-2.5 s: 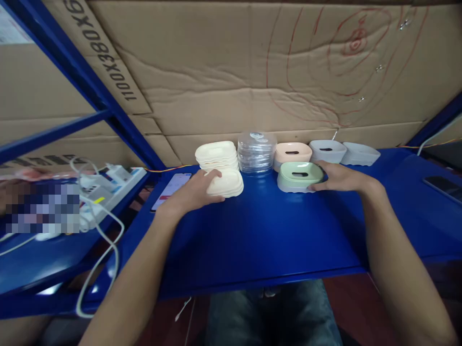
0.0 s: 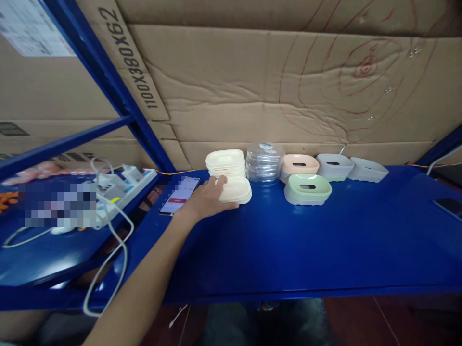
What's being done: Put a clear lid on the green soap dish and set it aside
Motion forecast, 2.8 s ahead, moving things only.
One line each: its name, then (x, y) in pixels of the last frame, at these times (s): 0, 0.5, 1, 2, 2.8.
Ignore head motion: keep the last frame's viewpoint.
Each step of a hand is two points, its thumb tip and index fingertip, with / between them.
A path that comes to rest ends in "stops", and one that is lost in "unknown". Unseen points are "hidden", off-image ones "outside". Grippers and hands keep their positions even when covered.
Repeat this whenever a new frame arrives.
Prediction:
clear lid with sticker: (264, 150) (264, 150) (264, 151) (270, 191) (267, 216)

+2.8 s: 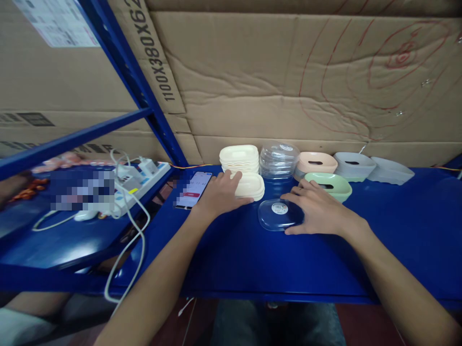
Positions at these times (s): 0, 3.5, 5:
green soap dish: (328, 185) hidden (280, 194)
cream soap dish insert: (247, 185) (248, 168) (279, 194)
left hand: (251, 199)/(239, 179) (249, 161)/(256, 171) (279, 194)/(277, 183)

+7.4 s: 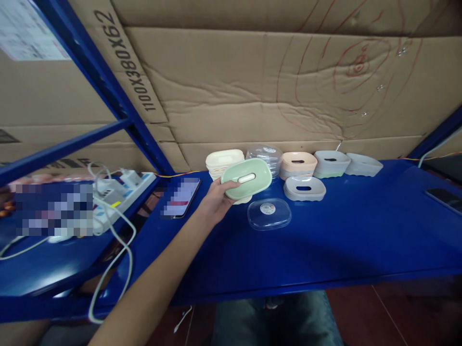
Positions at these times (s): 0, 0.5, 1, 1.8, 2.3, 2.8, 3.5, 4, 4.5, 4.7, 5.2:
green soap dish: (246, 179) (246, 179) (241, 174) (258, 190) (265, 199) (264, 201) (265, 195) (351, 183) (353, 191) (354, 194) (359, 189)
clear lid with sticker: (269, 213) (269, 213) (269, 213) (277, 196) (268, 199) (266, 200) (265, 194) (352, 180) (354, 187) (355, 190) (360, 186)
cream soap dish insert: (246, 178) (247, 178) (241, 174) (260, 189) hidden hidden hidden hidden hidden hidden hidden
left hand: (244, 183)/(242, 166) (244, 183)/(241, 164) (236, 173)/(236, 163) (243, 170)/(257, 174) (251, 177)/(262, 185) (257, 180)/(265, 186) (258, 188)/(260, 185) (252, 174)/(258, 180) (253, 176)/(258, 185) stops

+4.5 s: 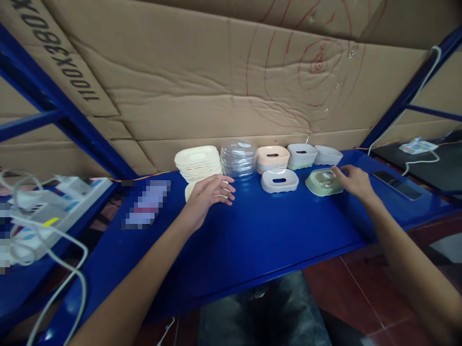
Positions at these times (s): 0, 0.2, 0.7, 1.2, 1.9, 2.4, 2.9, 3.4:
green soap dish: (320, 180) (321, 183) (324, 178) (332, 178) stops
clear lid with sticker: (321, 177) (322, 179) (325, 175) (333, 175) stops
cream soap dish insert: (192, 191) (192, 191) (192, 191) (192, 191) (209, 191) (210, 189) (217, 184) (229, 182)
grey soap dish: (279, 180) (279, 180) (279, 180) (279, 180) (279, 180) (275, 180) (276, 181) (268, 170)
left hand: (227, 173)/(234, 182) (228, 174)/(234, 182) (226, 174)/(231, 182) (225, 180)/(225, 183) (212, 188)/(203, 177) (216, 203)/(209, 187) (222, 200)/(212, 179) (238, 199)/(221, 175)

